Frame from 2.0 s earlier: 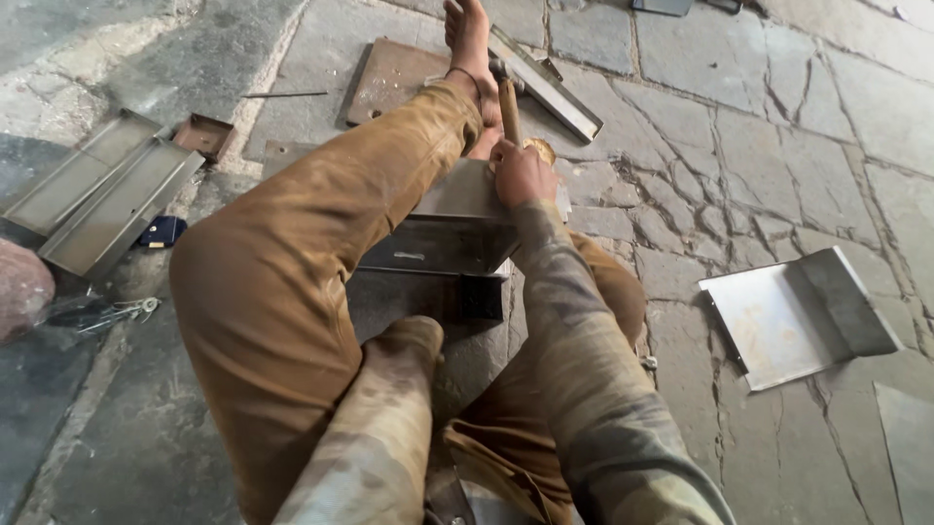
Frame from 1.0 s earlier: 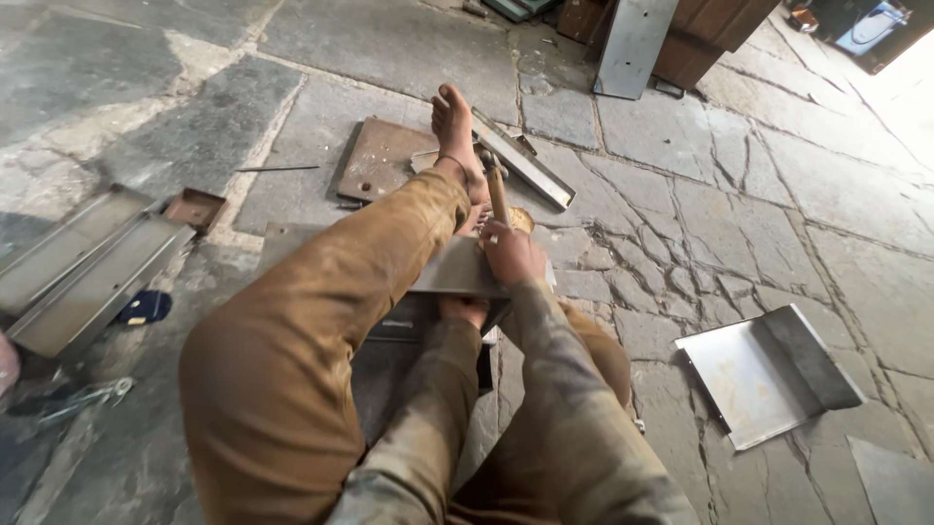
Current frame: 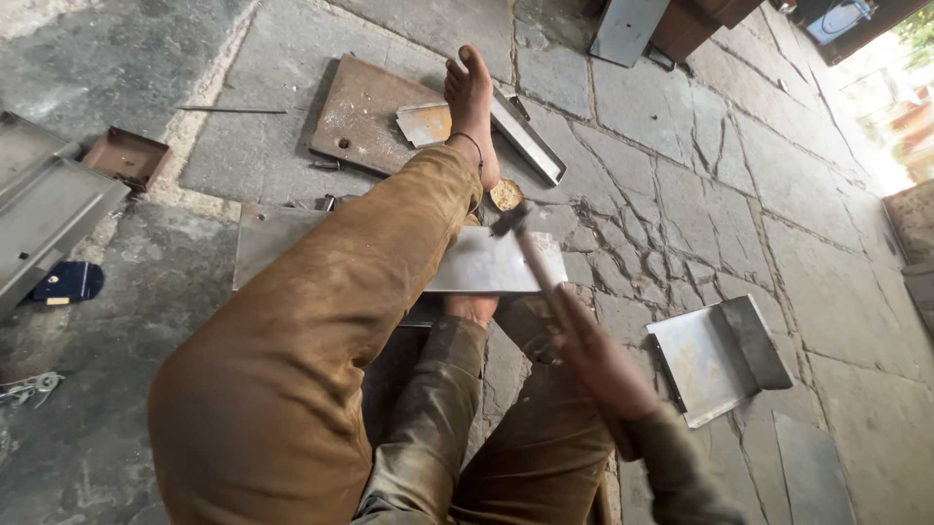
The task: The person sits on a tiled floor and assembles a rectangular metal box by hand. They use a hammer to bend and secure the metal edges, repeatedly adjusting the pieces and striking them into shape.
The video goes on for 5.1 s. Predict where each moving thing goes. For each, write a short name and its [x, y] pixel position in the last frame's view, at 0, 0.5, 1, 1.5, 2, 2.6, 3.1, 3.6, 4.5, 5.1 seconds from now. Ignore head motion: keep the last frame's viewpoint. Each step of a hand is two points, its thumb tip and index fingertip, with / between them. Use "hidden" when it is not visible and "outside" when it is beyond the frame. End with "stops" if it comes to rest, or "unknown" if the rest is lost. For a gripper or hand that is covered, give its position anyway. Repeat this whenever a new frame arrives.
wooden-handled hammer: [555, 299] [604, 280] [702, 270] [790, 364] [826, 366] [816, 348] [623, 346] [795, 465] [593, 467] [621, 476]
rectangular sheet-metal box: [445, 277] [446, 279] [444, 277] [445, 275] [443, 277] [439, 277] [441, 277] [432, 280] [432, 280] [409, 270]
left hand: [461, 50]/[446, 66] [463, 53]/[452, 69] [468, 47]/[451, 59] [468, 50]/[446, 63] [486, 51]/[446, 61] [464, 48]/[444, 61] [464, 40]/[444, 58] [491, 122]/[471, 111] [476, 268]/[471, 255] [417, 294]/[412, 293]
right hand: [570, 339]/[580, 287] [608, 330]/[609, 298] [678, 344]/[699, 300] [752, 340]/[811, 298] [791, 344]/[873, 308] [712, 365]/[773, 335] [605, 349]/[630, 295] [713, 452]/[716, 453] [568, 482]/[598, 465] [496, 235]/[468, 224]

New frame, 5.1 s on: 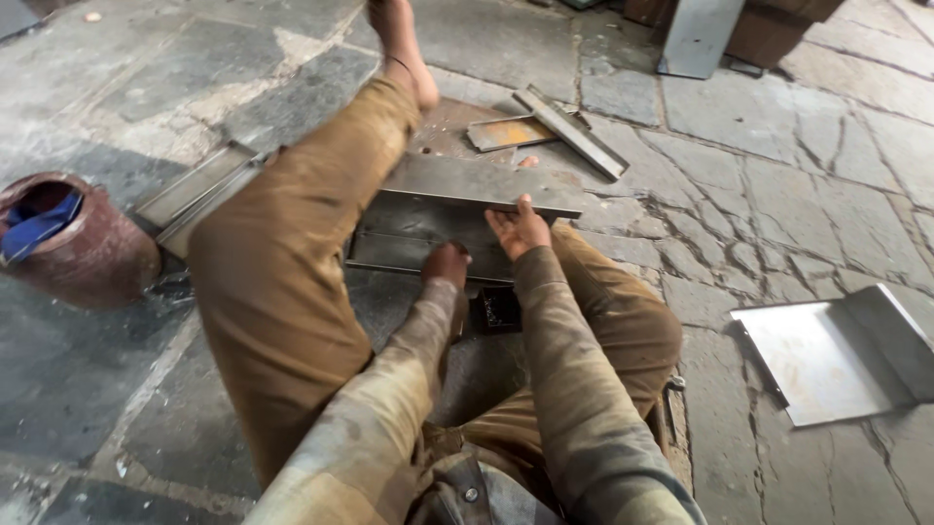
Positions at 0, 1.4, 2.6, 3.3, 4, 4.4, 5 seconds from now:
wooden-handled hammer: [670, 423] hidden hidden hidden hidden hidden [598, 249]
rectangular sheet-metal box: [452, 211] [475, 226] [431, 223] [431, 223] [444, 238] [449, 232] [454, 233]
small rectangular steel block: [449, 304] [449, 304] [449, 304] [455, 258] hidden hidden hidden
left hand: [471, 252]/[467, 252] [473, 228]/[476, 220] [438, 201]/[450, 196] [455, 259]/[459, 253] [443, 215]/[457, 204] [444, 211]/[458, 198] [457, 212]/[470, 200]
right hand: [526, 185]/[508, 186] [557, 231]/[543, 231] [455, 176]/[458, 172] [462, 189]/[465, 183] [519, 93]/[502, 75] [515, 112]/[508, 83] [507, 260]/[534, 229]

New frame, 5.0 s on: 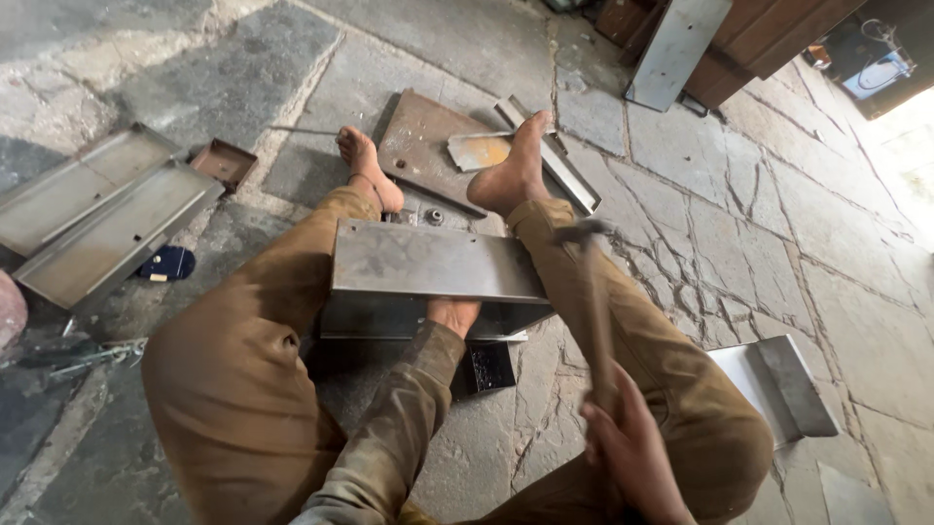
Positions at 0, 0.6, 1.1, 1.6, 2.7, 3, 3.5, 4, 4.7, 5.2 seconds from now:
wooden-handled hammer: [598, 321] [536, 297] [844, 354] [870, 351] [563, 281] [624, 370] [597, 335] hidden hidden [624, 521]
rectangular sheet-metal box: [441, 280] hidden hidden hidden [441, 281] [443, 283] [439, 285] [434, 274] [483, 258] [177, 103]
small rectangular steel block: hidden hidden hidden hidden hidden hidden hidden [441, 366] [435, 405] [435, 405]
right hand: [544, 372]/[568, 330] [550, 352]/[560, 300] [531, 105]/[491, 134] [530, 112]/[484, 135] [513, 159]/[487, 181] [532, 118]/[502, 141] [512, 289]/[522, 258] [499, 130]/[518, 118] [600, 114]/[662, 98] [499, 192]/[541, 153]

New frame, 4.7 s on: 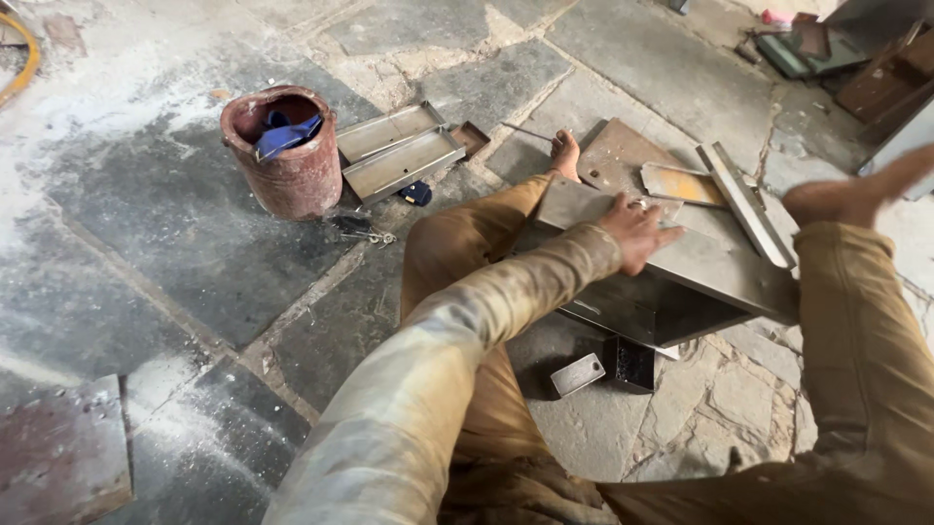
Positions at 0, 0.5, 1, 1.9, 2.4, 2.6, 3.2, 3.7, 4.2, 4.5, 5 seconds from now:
rectangular sheet-metal box: [657, 270] [464, 92] hidden hidden hidden hidden hidden hidden hidden hidden hidden
large bent metal sheet: outside outside outside outside outside outside [613, 292] [586, 288] [605, 269] [612, 279] [612, 279]
shiny narrow metal channel: [744, 204] [744, 204] [744, 204] [744, 204] [744, 204] [744, 204] [744, 204] [744, 204] [757, 207] [811, 210] [813, 348]
left hand: [635, 253]/[688, 224] [622, 138]/[584, 116] [625, 166]/[577, 154] [588, 190]/[558, 147] [585, 199]/[572, 137] [619, 147]/[572, 134] [614, 220]/[625, 220] [550, 244]/[571, 243] [613, 267]/[623, 230] [658, 221]/[664, 207] [642, 212]/[636, 214]
right hand: [840, 143]/[926, 139] [701, 201]/[757, 174] [727, 242]/[778, 231] [659, 228]/[693, 220] [657, 229]/[688, 221] [651, 226]/[681, 217] [691, 359]/[701, 343] [761, 299]/[781, 282] [770, 269]/[769, 263] [834, 282]/[836, 277] [778, 419]/[795, 412]

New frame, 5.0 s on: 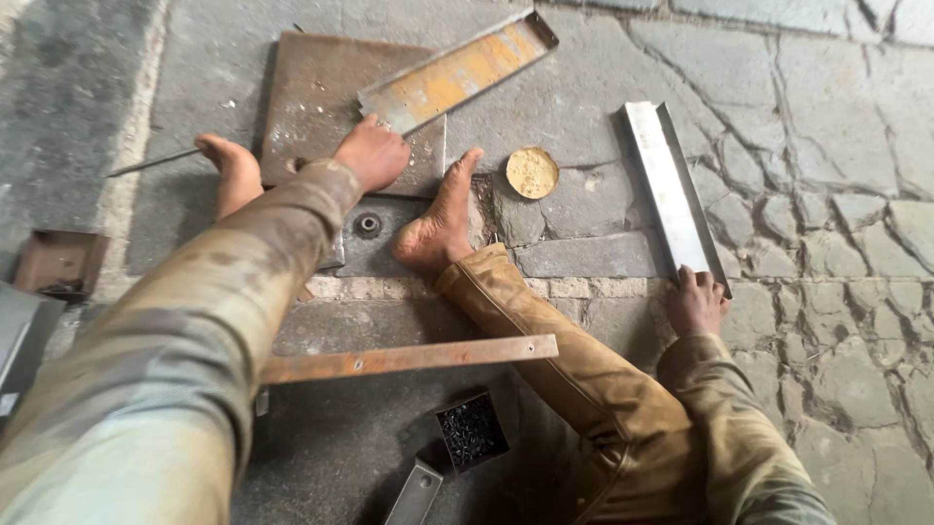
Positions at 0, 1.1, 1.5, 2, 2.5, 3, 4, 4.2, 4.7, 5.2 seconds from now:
rust-stained metal side panel: [458, 73] [356, 154] [364, 298] [362, 322] [331, 352] [306, 347] [307, 350] [302, 353] [303, 357] [313, 350]
left hand: [400, 152]/[397, 155] [40, 157]/[29, 106] [209, 416]/[217, 273] [219, 424]/[251, 312] [216, 462]/[250, 359] [471, 390]/[468, 392] [473, 340]/[485, 332] [477, 338]/[491, 331] [451, 327]/[493, 314] [531, 356]/[530, 313]
right hand: [671, 282]/[684, 261] [760, 219]/[705, 161] [575, 278]/[550, 262] [552, 328]/[581, 255] [529, 323]/[531, 286] [530, 335]/[547, 282] [525, 346]/[550, 288] [529, 340]/[545, 287] [532, 338]/[548, 290] [537, 339]/[551, 291]

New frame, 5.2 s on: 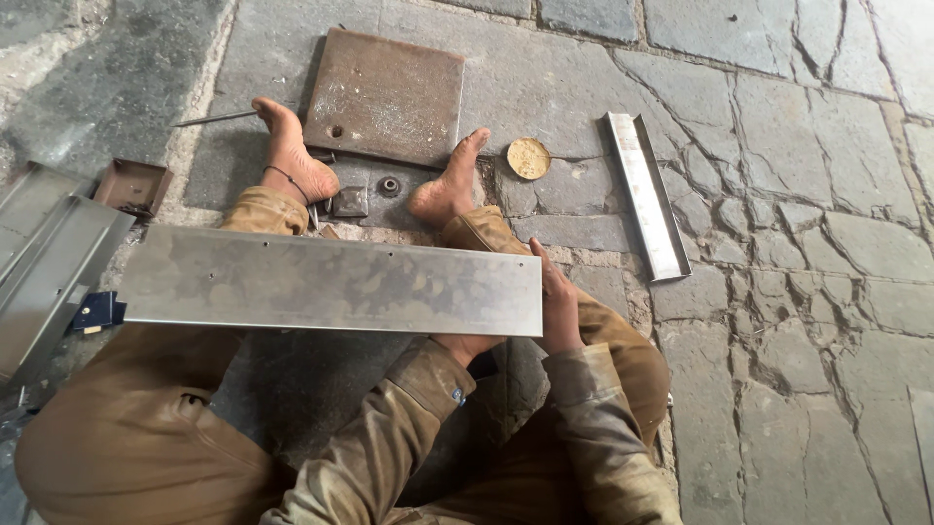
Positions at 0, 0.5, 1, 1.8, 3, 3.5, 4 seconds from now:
large bent metal sheet: hidden hidden [348, 322] [368, 368] [411, 318] hidden hidden
rust-stained metal side panel: [333, 283] [332, 277] [341, 239] [326, 251] [364, 244] [384, 255] hidden
small rectangular steel block: [412, 415] [412, 415] [412, 415] [428, 388] hidden hidden hidden
left hand: [517, 303]/[518, 270] [465, 265]/[500, 259] [468, 251]/[483, 258] [421, 379]/[418, 338] [459, 136]/[489, 138] outside unknown
right hand: [523, 284]/[536, 242] [540, 268]/[538, 249] [518, 231]/[516, 223] [499, 228]/[496, 220] [521, 240]/[518, 233] [650, 297]/[649, 275] [526, 283]/[533, 275]

